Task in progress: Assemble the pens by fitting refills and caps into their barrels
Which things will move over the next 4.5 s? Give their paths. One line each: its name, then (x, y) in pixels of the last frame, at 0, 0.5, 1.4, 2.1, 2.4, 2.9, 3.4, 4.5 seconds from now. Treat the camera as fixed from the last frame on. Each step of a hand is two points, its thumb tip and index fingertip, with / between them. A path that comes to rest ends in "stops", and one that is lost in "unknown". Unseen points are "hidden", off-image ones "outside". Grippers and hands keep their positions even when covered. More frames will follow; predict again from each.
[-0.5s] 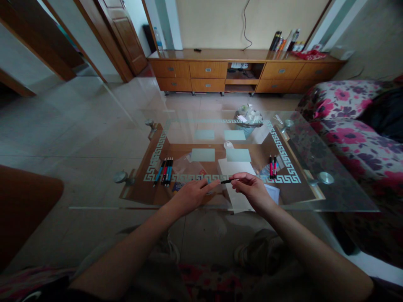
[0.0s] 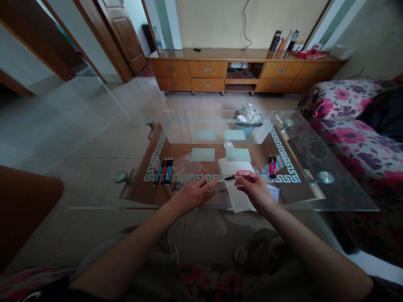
black pen grip tip: (230, 178) (232, 176) (236, 176) (240, 175) (243, 182) hidden hidden hidden
thin white pen refill: (218, 182) (219, 181) (220, 181) (220, 180) (220, 180) (220, 184) (221, 186) (200, 176)
left hand: (202, 191)/(218, 180) (201, 191)/(217, 179) (201, 191)/(216, 180) (201, 191)/(217, 179) (201, 190)/(217, 180) (202, 192)/(219, 183) (203, 193)/(221, 185) (198, 181)/(204, 181)
right hand: (237, 177)/(238, 174) (240, 175)/(241, 172) (242, 174)/(244, 172) (245, 172)/(248, 171) (244, 175)/(246, 171) (232, 182)/(230, 183) (229, 187)/(227, 185) (237, 178)/(235, 180)

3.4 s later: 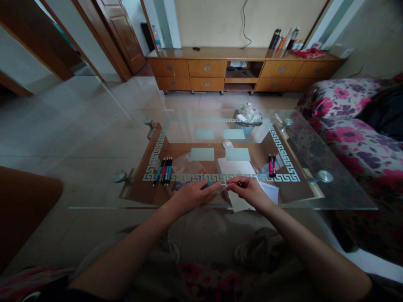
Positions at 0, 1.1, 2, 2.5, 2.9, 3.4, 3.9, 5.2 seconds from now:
blue pen barrel: hidden (203, 180) (197, 171) (196, 178) stops
thin white pen refill: (220, 185) (200, 175) hidden hidden hidden (215, 176) (220, 174) (223, 183)
left hand: (203, 192)/(220, 184) (197, 181)/(204, 181) (199, 169)/(198, 168) (198, 176)/(198, 169) (199, 173)/(200, 166) (208, 182)/(210, 183) (218, 180)/(220, 182) (201, 187)/(198, 169)
right hand: (228, 186)/(227, 184) (237, 177)/(235, 179) (235, 178)/(233, 180) (234, 179)/(232, 181) (232, 180)/(231, 181) (233, 178)/(231, 179) (232, 183)/(229, 181) (240, 181)/(233, 174)

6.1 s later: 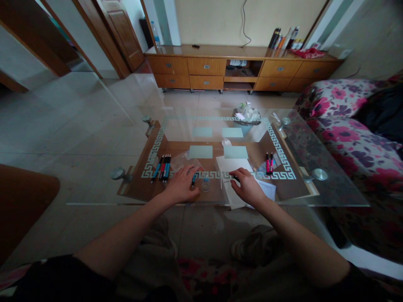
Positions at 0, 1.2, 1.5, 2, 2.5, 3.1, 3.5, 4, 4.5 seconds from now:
blue pen barrel: (194, 179) (193, 178) (194, 179) (197, 181) (201, 184) (202, 189) (203, 188) (203, 188) (200, 183)
left hand: (197, 188)/(199, 168) (200, 177)/(200, 175) (200, 179)/(200, 177) (203, 182)/(202, 182) (204, 186)/(205, 182) (204, 191)/(211, 187) (204, 191)/(210, 186) (205, 191)/(212, 186) (205, 184)/(206, 178)
right hand: (233, 180)/(229, 175) (214, 187)/(207, 179) (210, 190)/(203, 180) (213, 190)/(206, 188) (215, 179)/(214, 179) (215, 182)/(214, 179) (216, 182)/(213, 179) (215, 184)/(212, 181) (229, 168)/(226, 167)

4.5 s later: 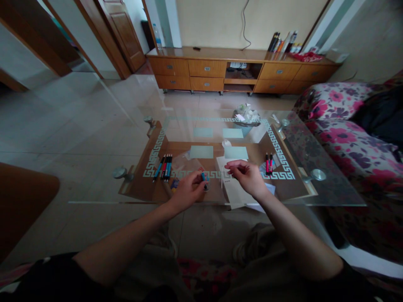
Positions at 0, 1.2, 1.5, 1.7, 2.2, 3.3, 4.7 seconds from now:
blue pen barrel: (204, 180) (206, 182) (206, 183) (207, 183) (207, 184) (207, 186) (209, 187)
left hand: (206, 183)/(207, 177) (207, 184)/(208, 174) (207, 185)/(209, 175) (208, 185)/(209, 175) (208, 186)/(210, 175) (209, 188)/(210, 176) (212, 192)/(214, 175)
right hand: (230, 167)/(227, 166) (234, 176)/(229, 175) (228, 175)/(226, 176) (224, 176)/(226, 176) (223, 174)/(226, 175) (221, 177)/(223, 176) (216, 173)/(216, 176)

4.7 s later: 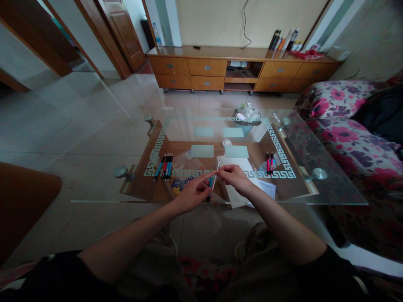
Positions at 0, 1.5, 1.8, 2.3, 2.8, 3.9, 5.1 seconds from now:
right hand: (217, 172)/(217, 175) (216, 173)/(214, 175) (214, 175)/(216, 178) (228, 171)/(226, 171) (229, 181)/(226, 180) (224, 167)/(222, 163) (219, 176)/(217, 169)

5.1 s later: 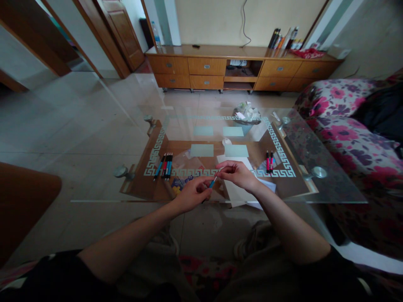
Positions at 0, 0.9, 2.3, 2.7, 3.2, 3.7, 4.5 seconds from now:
black pen grip tip: hidden (240, 169) (225, 165) (222, 168) (218, 172) (217, 174) (218, 176)
left hand: (212, 191)/(215, 180) (211, 190)/(214, 179) (212, 191)/(215, 181) (212, 190)/(215, 179) (209, 183)/(213, 178) (207, 181)/(213, 177) (209, 184)/(213, 179)
right hand: (218, 175)/(217, 168) (237, 172)/(233, 165) (230, 160)/(229, 156) (227, 163)/(227, 159) (225, 170)/(223, 166) (224, 172)/(222, 168) (221, 172)/(222, 175)

